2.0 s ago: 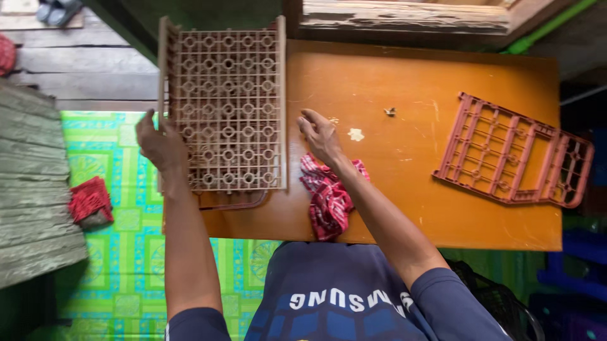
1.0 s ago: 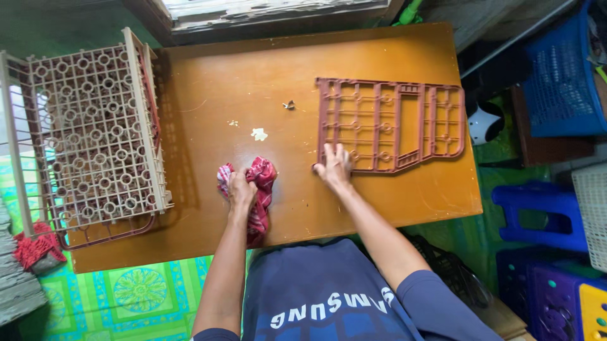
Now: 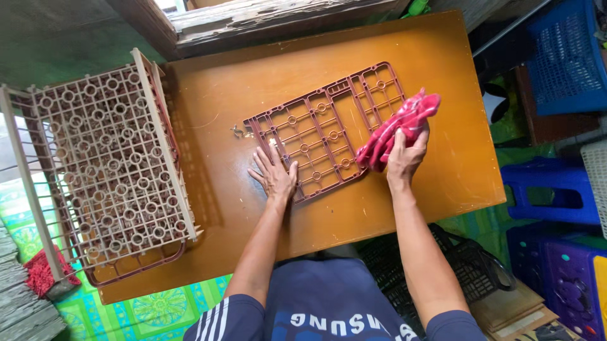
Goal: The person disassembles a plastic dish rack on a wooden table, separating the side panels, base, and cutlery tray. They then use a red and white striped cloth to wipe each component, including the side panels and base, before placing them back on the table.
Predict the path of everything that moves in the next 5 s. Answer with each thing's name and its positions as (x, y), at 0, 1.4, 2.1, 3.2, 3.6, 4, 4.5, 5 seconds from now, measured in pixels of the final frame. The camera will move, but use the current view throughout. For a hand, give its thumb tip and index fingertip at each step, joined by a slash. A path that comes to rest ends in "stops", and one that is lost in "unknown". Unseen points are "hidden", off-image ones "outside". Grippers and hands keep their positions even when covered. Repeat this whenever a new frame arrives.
reddish-brown plastic rack side panel: (327, 133) (345, 144) (345, 187) (357, 184) (358, 181) (359, 183) (359, 182) (353, 177)
red and white striped cloth: (398, 130) (372, 125) (385, 156) (305, 166) (310, 139) (313, 140) (308, 144) (315, 137)
left hand: (296, 164)/(269, 144) (287, 142)/(283, 140) (273, 163)/(268, 170) (275, 166)/(288, 158) (281, 161)/(293, 161) (280, 160)/(292, 155) (282, 152)/(295, 151) (273, 152)/(285, 150)
right hand: (399, 130)/(417, 115) (373, 122)/(368, 117) (389, 133)/(388, 133) (289, 171)/(282, 159) (308, 137)/(305, 128) (314, 133)/(316, 131) (306, 134)/(297, 126) (318, 140)/(316, 135)

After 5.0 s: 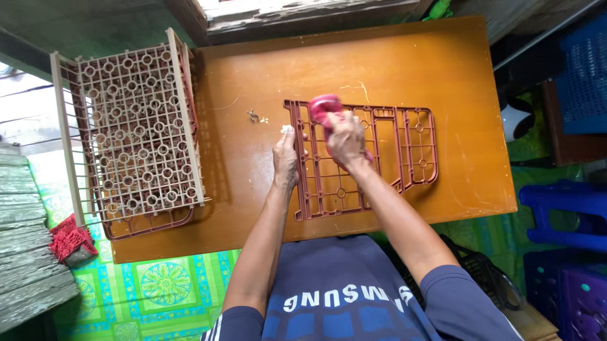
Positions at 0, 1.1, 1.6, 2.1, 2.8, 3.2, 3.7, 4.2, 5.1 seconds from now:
reddish-brown plastic rack side panel: (362, 156) (367, 128) (367, 130) (357, 133) (347, 111) (351, 105) (336, 124) (341, 124) (363, 108)
red and white striped cloth: (330, 118) (344, 123) (325, 131) (317, 143) (338, 150) (369, 146) (413, 140) (365, 132) (346, 111)
left hand: (289, 129)/(301, 129) (295, 128)/(304, 125) (300, 136)/(312, 131) (289, 129)/(297, 124) (282, 122)/(292, 125) (288, 124)/(298, 127) (281, 135)/(285, 133) (293, 137)/(295, 130) (292, 127)/(281, 107)
right hand: (332, 123)/(331, 119) (344, 123)/(342, 116) (322, 141)/(311, 125) (313, 152)/(305, 136) (332, 165)/(325, 159) (342, 173)/(347, 155) (419, 130)/(426, 122) (377, 128)/(377, 125) (341, 114)/(337, 95)

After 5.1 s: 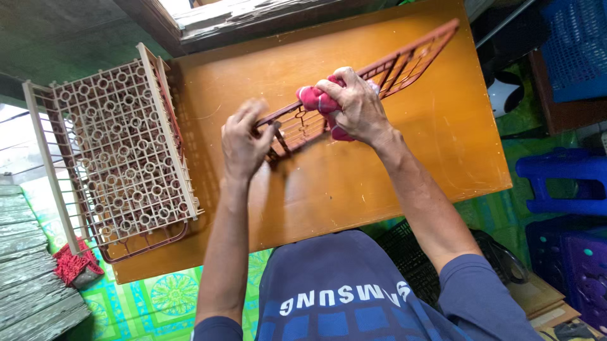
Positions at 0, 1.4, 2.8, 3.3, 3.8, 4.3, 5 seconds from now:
reddish-brown plastic rack side panel: (346, 99) (309, 127) (341, 148) (333, 152) (331, 152) (330, 152) (324, 150)
red and white striped cloth: (330, 104) (429, 100) (359, 112) (355, 123) (355, 118) (351, 119) (323, 131)
left hand: (277, 125)/(263, 106) (363, 106)/(354, 108) (304, 115)/(312, 118) (298, 121)/(306, 127) (295, 124)/(301, 129) (294, 123)/(300, 126) (282, 121)/(294, 122)
right hand: (325, 108)/(319, 89) (451, 72)/(454, 64) (331, 115)/(325, 102) (352, 114)/(353, 100) (349, 105)/(348, 92) (349, 112)/(352, 100) (297, 149)/(294, 131)

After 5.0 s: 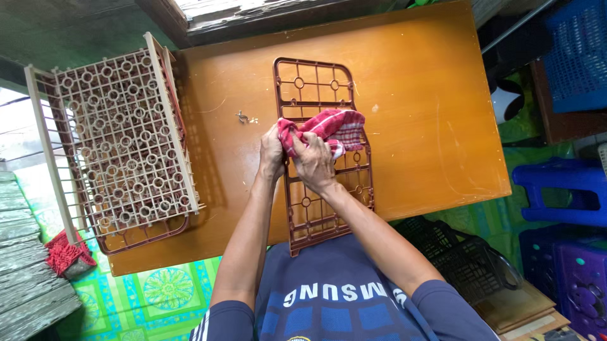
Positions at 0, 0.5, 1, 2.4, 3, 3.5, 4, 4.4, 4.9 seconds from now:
reddish-brown plastic rack side panel: (322, 152) (323, 152) (337, 151) (298, 156) (311, 151) (309, 148) (369, 46) (371, 76) (322, 121)
red and white striped cloth: (322, 133) (334, 100) (329, 88) (330, 134) (309, 116) (350, 123) (400, 108) (422, 90) (416, 130)
left hand: (282, 121)/(293, 123) (288, 120)/(294, 125) (307, 126)/(311, 131) (259, 118)/(265, 126) (275, 130)/(280, 129) (272, 130)/(276, 129) (335, 80)/(334, 53) (371, 108)/(388, 82) (351, 152)/(357, 139)
right hand: (296, 150)/(293, 132) (327, 94)/(336, 72) (319, 51)/(324, 64) (326, 144)/(341, 129) (317, 140)/(316, 135) (369, 134)/(371, 128) (409, 103)/(405, 97) (444, 86)/(432, 70) (417, 125)/(414, 120)

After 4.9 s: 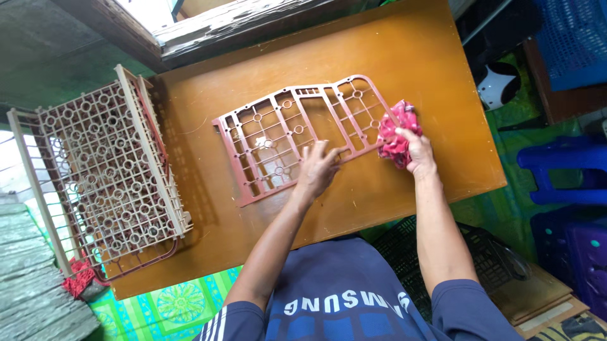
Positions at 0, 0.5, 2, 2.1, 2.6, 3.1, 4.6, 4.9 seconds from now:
reddish-brown plastic rack side panel: (299, 134) (307, 134) (329, 150) (327, 143) (326, 144) (316, 134) (319, 135) (322, 141)
red and white striped cloth: (398, 133) (436, 124) (274, 101) (268, 114) (274, 146) (271, 136) (296, 138) (286, 115)
left hand: (332, 163)/(336, 150) (268, 170)/(236, 159) (255, 144)/(274, 141) (251, 146)/(270, 140) (244, 145)/(268, 143) (244, 132)/(260, 131) (253, 141)/(264, 146) (258, 146)/(267, 154)
right hand: (398, 129)/(396, 122) (442, 127)/(455, 126) (263, 112)/(256, 104) (260, 138)/(254, 128) (268, 174)/(260, 160) (270, 148)/(260, 135) (284, 148)/(283, 132) (279, 114)/(276, 109)

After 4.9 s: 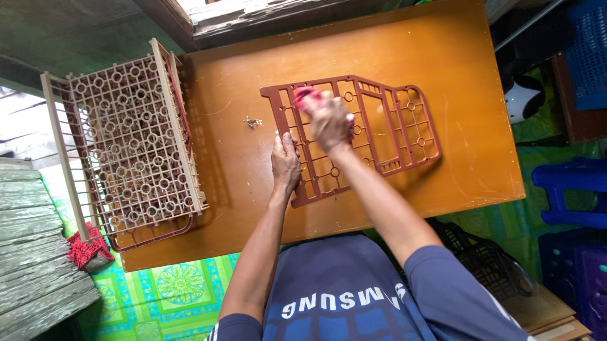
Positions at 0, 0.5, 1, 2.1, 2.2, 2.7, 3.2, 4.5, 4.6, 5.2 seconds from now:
reddish-brown plastic rack side panel: (351, 135) (357, 146) (359, 148) (357, 135) (355, 137) (352, 134) (357, 110) (338, 119) (340, 115) (340, 110)
red and white striped cloth: (318, 107) (306, 105) (310, 111) (315, 120) (317, 119) (316, 121) (342, 148) (352, 125) (347, 125) (338, 86)
left hand: (288, 134)/(295, 144) (290, 140)/(293, 147) (294, 139)/(296, 144) (288, 132)/(298, 137) (288, 131)/(298, 139) (285, 132)/(296, 140) (282, 124)/(290, 119) (287, 142)/(274, 128) (303, 139)/(285, 121) (310, 137)/(298, 119)
right hand: (311, 105)/(308, 100) (289, 100)/(284, 91) (291, 101)/(284, 94) (300, 123)/(298, 113) (299, 118)/(299, 109) (304, 125)/(303, 122) (339, 144)/(338, 137) (342, 137)/(351, 124) (329, 151)/(329, 132) (324, 95)/(320, 85)

